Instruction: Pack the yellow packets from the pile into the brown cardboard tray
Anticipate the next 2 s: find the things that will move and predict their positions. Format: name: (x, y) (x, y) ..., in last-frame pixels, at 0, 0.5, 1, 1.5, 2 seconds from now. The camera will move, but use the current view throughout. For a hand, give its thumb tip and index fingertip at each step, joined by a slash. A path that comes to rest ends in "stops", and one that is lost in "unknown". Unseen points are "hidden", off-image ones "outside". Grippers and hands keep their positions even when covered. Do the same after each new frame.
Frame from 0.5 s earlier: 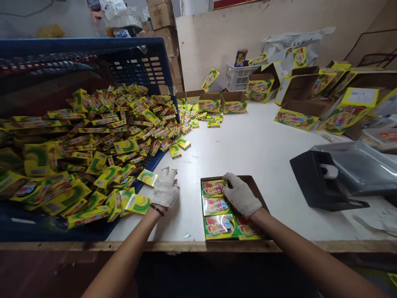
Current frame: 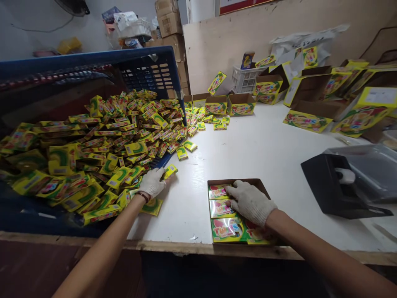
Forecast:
yellow packet: (169, 171) (242, 194) (248, 192) (248, 192) hidden
yellow packet: (152, 207) (152, 207) (174, 191) (254, 178) (258, 178)
left hand: (167, 179)/(166, 173) (191, 201)/(191, 182) (176, 201)/(170, 188) (241, 191)/(237, 179) (260, 208)/(250, 208)
right hand: (228, 199)/(228, 194) (249, 189)/(240, 187) (252, 204)/(252, 205) (257, 178)/(252, 169) (249, 192)/(240, 170)

